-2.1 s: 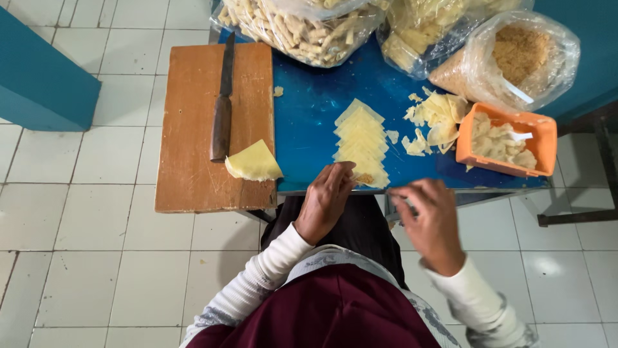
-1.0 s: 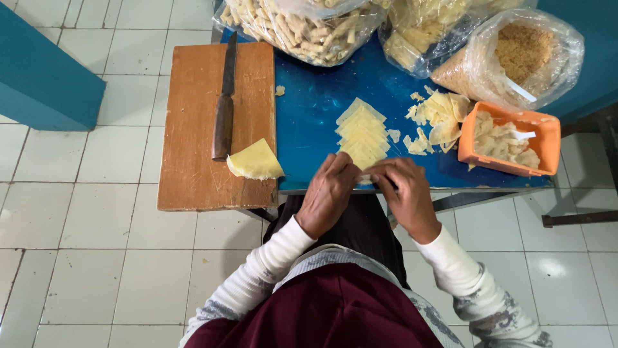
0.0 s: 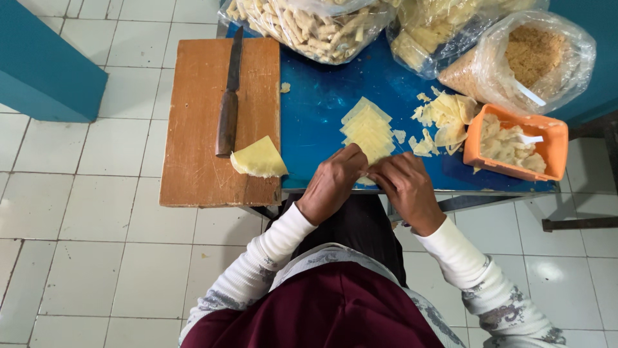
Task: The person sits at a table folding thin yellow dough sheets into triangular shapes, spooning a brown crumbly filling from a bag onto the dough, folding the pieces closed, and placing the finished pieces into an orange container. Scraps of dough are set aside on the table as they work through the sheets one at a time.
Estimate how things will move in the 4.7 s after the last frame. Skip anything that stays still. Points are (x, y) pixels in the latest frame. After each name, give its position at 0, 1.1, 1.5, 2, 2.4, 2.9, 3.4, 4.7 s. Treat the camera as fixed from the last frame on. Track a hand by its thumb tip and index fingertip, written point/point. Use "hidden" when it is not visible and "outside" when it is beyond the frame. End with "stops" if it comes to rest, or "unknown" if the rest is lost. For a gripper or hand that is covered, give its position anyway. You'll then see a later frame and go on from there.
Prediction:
white plastic filling spoon: (528, 93) (528, 93) (522, 83) (517, 74) (538, 72) (548, 63) (395, 155) (545, 66)
thin yellow dough sheet: (367, 172) (366, 147) hidden hidden hidden hidden hidden hidden
left hand: (361, 172)/(360, 170) (365, 195)/(364, 169) (365, 192)/(364, 167) (368, 193)/(365, 166) (367, 191)/(364, 165) (355, 177)/(347, 164) (351, 169)/(343, 166) (357, 177)/(358, 158)
right hand: (371, 175)/(374, 170) (368, 154)/(358, 117) outside (536, 78)/(538, 79) (566, 81)/(563, 81) (582, 77)/(574, 73) (428, 162)/(417, 157) (583, 91)/(571, 86)

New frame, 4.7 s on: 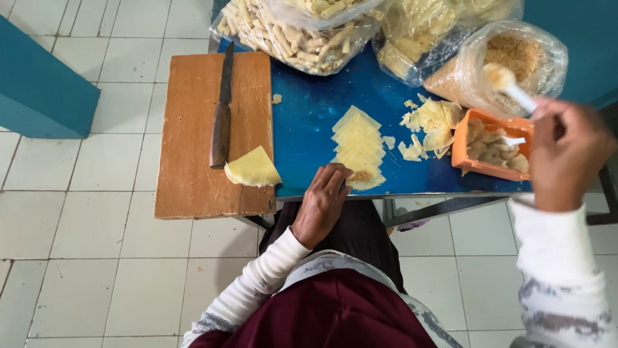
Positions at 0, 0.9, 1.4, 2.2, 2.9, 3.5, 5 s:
white plastic filling spoon: (514, 91) (511, 107) stops
left hand: (349, 189)/(350, 172) (356, 194)/(356, 173) (358, 195)/(356, 173) (358, 198)/(356, 174) (347, 175)/(352, 171) (355, 182)/(354, 174) (352, 167)/(349, 167)
right hand: (549, 112)/(539, 108) (384, 177)/(386, 174) (385, 176)/(390, 176) (377, 185)/(372, 171) (370, 165)/(370, 162) (365, 179)/(363, 170) (363, 173)/(365, 167)

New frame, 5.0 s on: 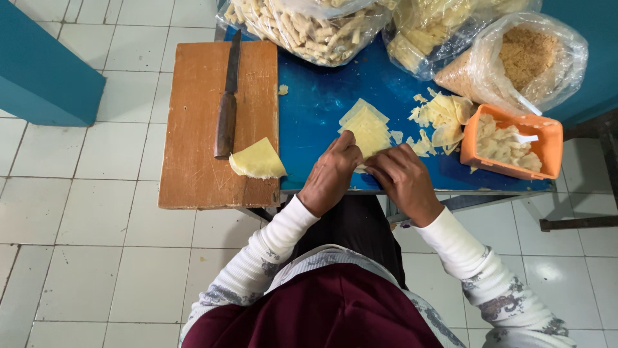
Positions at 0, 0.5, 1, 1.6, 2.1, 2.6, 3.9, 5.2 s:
white plastic filling spoon: (526, 102) (526, 102) (526, 102) (526, 102) (526, 102) (515, 98) (463, 109) (398, 146)
thin yellow dough sheet: (363, 163) (363, 157) (360, 143) (353, 135) hidden hidden hidden hidden
left hand: (358, 161)/(355, 161) (359, 171)/(360, 157) (360, 188)/(361, 164) (360, 190)/(361, 165) (362, 191)/(366, 166) (360, 192)/(365, 168) (350, 168)/(339, 158) (346, 162)/(346, 159)
right hand: (369, 167)/(371, 161) (381, 174)/(369, 153) (378, 138)/(356, 111) (353, 135)/(350, 110) (531, 20)/(519, 11) (525, 104)/(530, 102) (484, 117)/(478, 108) (428, 152)/(426, 149)

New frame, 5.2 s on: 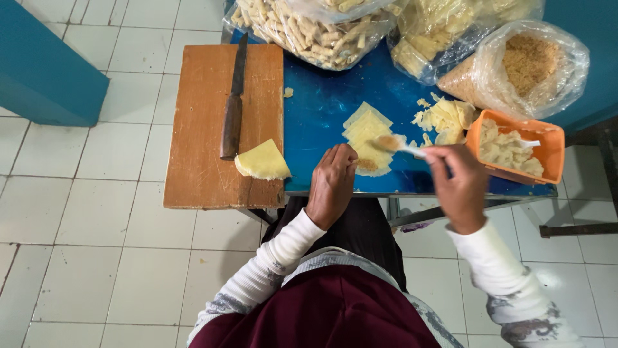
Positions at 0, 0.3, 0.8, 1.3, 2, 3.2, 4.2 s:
white plastic filling spoon: (403, 147) (539, 77) (534, 105) stops
left hand: (350, 163)/(350, 160) (357, 166)/(355, 157) (360, 177)/(358, 158) (362, 179)/(360, 156) (357, 158)/(359, 156) (366, 165)/(362, 159) (363, 158)/(360, 154)
right hand: (432, 154)/(430, 151) (566, 104)/(556, 96) (389, 173)/(395, 168) (386, 170)/(383, 160) (376, 152)/(379, 151) (371, 164)/(371, 156) (369, 158)/(372, 153)

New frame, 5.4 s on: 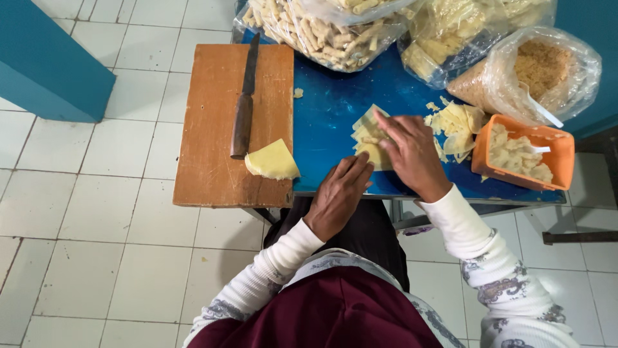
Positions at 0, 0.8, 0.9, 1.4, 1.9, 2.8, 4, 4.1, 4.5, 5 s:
white plastic filling spoon: (544, 112) (544, 112) (544, 112) (537, 108) (543, 93) (394, 163) (542, 114) stops
left hand: (368, 185)/(371, 165) (371, 188)/(376, 165) (370, 188)/(375, 165) (370, 188)/(376, 164) (360, 165)/(354, 153) (349, 162)/(347, 160) (356, 170)/(354, 160) (354, 166)/(353, 159) (352, 167)/(348, 164) (348, 164)/(349, 162)
right hand: (381, 142)/(374, 110) (566, 52)/(558, 51) (550, 90)/(550, 91) (551, 111)/(550, 111) (565, 107)/(560, 99) (419, 169)/(412, 160) (395, 170)/(401, 163) (395, 170)/(401, 166) (394, 169)/(390, 161) (391, 174)/(387, 165)

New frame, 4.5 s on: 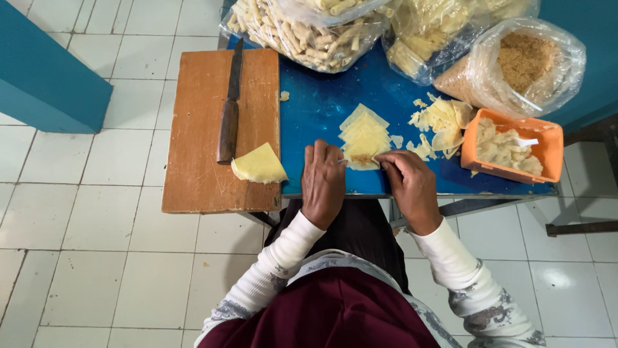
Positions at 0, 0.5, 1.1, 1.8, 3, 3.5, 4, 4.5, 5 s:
thin yellow dough sheet: (362, 158) (362, 158) (365, 159) (368, 149) (364, 147) (366, 141) (362, 125) (389, 88) hidden
left hand: (342, 161)/(338, 158) (339, 158)/(339, 156) (363, 165)/(359, 156) (360, 145)/(361, 145) (365, 147)/(360, 145) (363, 148)/(358, 141) (358, 166)/(362, 146) (361, 168)/(363, 147) (364, 171)/(366, 154)
right hand: (384, 161)/(379, 153) (381, 166)/(377, 158) (380, 161)/(379, 157) (378, 151)/(371, 144) (368, 152)/(372, 143) (376, 152)/(370, 141) (385, 128)/(363, 101) (393, 82)/(392, 54) (545, 28)/(535, 28)

